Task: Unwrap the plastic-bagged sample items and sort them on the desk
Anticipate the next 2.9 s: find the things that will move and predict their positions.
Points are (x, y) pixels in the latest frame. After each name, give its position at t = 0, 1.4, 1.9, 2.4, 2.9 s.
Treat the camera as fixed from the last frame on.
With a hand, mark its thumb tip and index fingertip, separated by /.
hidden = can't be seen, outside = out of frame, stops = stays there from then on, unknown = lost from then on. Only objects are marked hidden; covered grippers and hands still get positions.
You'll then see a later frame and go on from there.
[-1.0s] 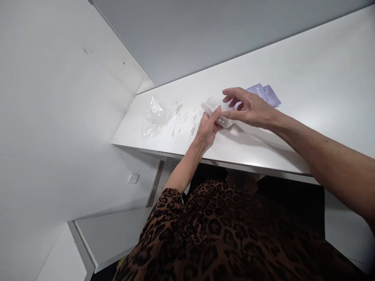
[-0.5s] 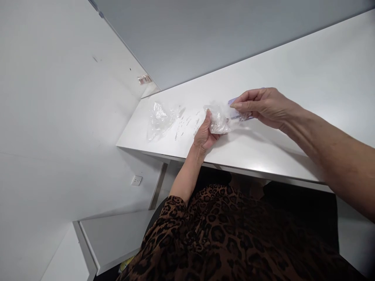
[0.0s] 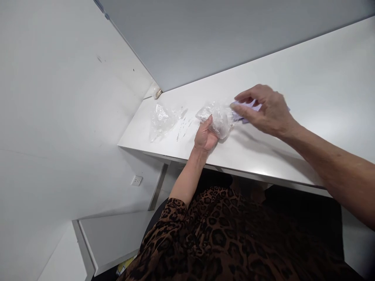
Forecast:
clear plastic wrapping bag: (218, 119) (237, 144) (232, 159) (233, 143) (240, 147)
clear packet with two brown round samples: hidden (232, 142) (229, 138) (231, 127) (228, 131)
left hand: (212, 115)/(217, 108) (234, 129)/(238, 129) (225, 120)/(234, 124) (215, 115)/(222, 111) (223, 115)/(221, 112)
right hand: (230, 109)/(233, 103) (251, 88)/(259, 89) (222, 124)/(227, 117) (227, 107)/(233, 110) (232, 104)/(242, 106)

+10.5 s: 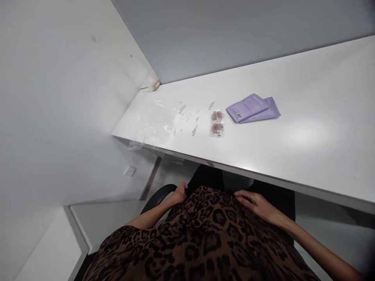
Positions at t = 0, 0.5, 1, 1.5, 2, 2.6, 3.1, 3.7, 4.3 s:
white tissue: hidden hidden hidden hidden hidden hidden hidden (176, 208) (189, 194)
left hand: (189, 193)/(188, 189) (192, 200)/(191, 199) (190, 212)/(192, 210) (187, 208)/(186, 205) (188, 199)/(190, 185) (185, 207)/(187, 207) (188, 219)/(189, 214) (176, 202)/(173, 204) (184, 181)/(185, 184)
right hand: (236, 197)/(232, 200) (234, 197)/(230, 200) (207, 220)/(206, 221) (224, 240)/(229, 245) (220, 219)/(223, 225) (202, 209)/(189, 199) (206, 205)/(194, 197) (205, 206)/(194, 198) (195, 205)/(189, 193)

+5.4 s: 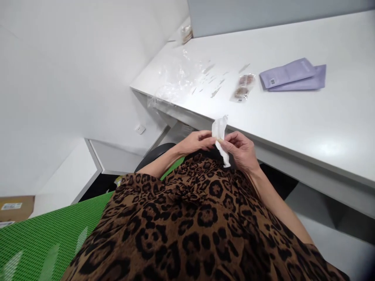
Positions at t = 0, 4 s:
white tissue: (220, 137) (251, 93)
left hand: (217, 137)/(215, 139) (253, 95)/(266, 85)
right hand: (220, 142)/(226, 143) (246, 119)/(259, 86)

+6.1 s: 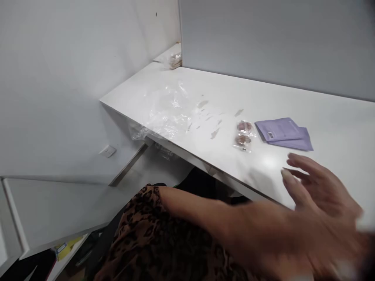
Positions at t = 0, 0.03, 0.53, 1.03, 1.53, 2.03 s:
clear plastic wrapping bag: (161, 119) (161, 119) (161, 119) (153, 114) (133, 106) (155, 106)
clear packet with two brown round samples: (244, 135) (244, 135) (244, 135) (233, 131) (237, 132) (312, 129)
right hand: (275, 178)/(286, 159) (274, 171)/(283, 155) (265, 137)/(270, 127) (235, 134)/(234, 131) (240, 135)/(237, 134) (308, 117)/(300, 123)

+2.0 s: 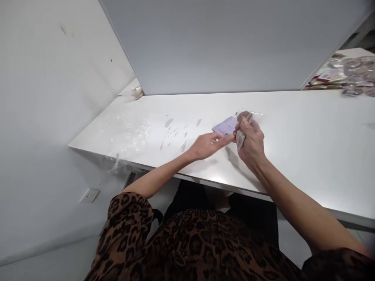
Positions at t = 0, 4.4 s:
left hand: (232, 136)/(223, 143) (184, 101)/(179, 92)
right hand: (241, 117)/(241, 122) (229, 139)/(227, 127)

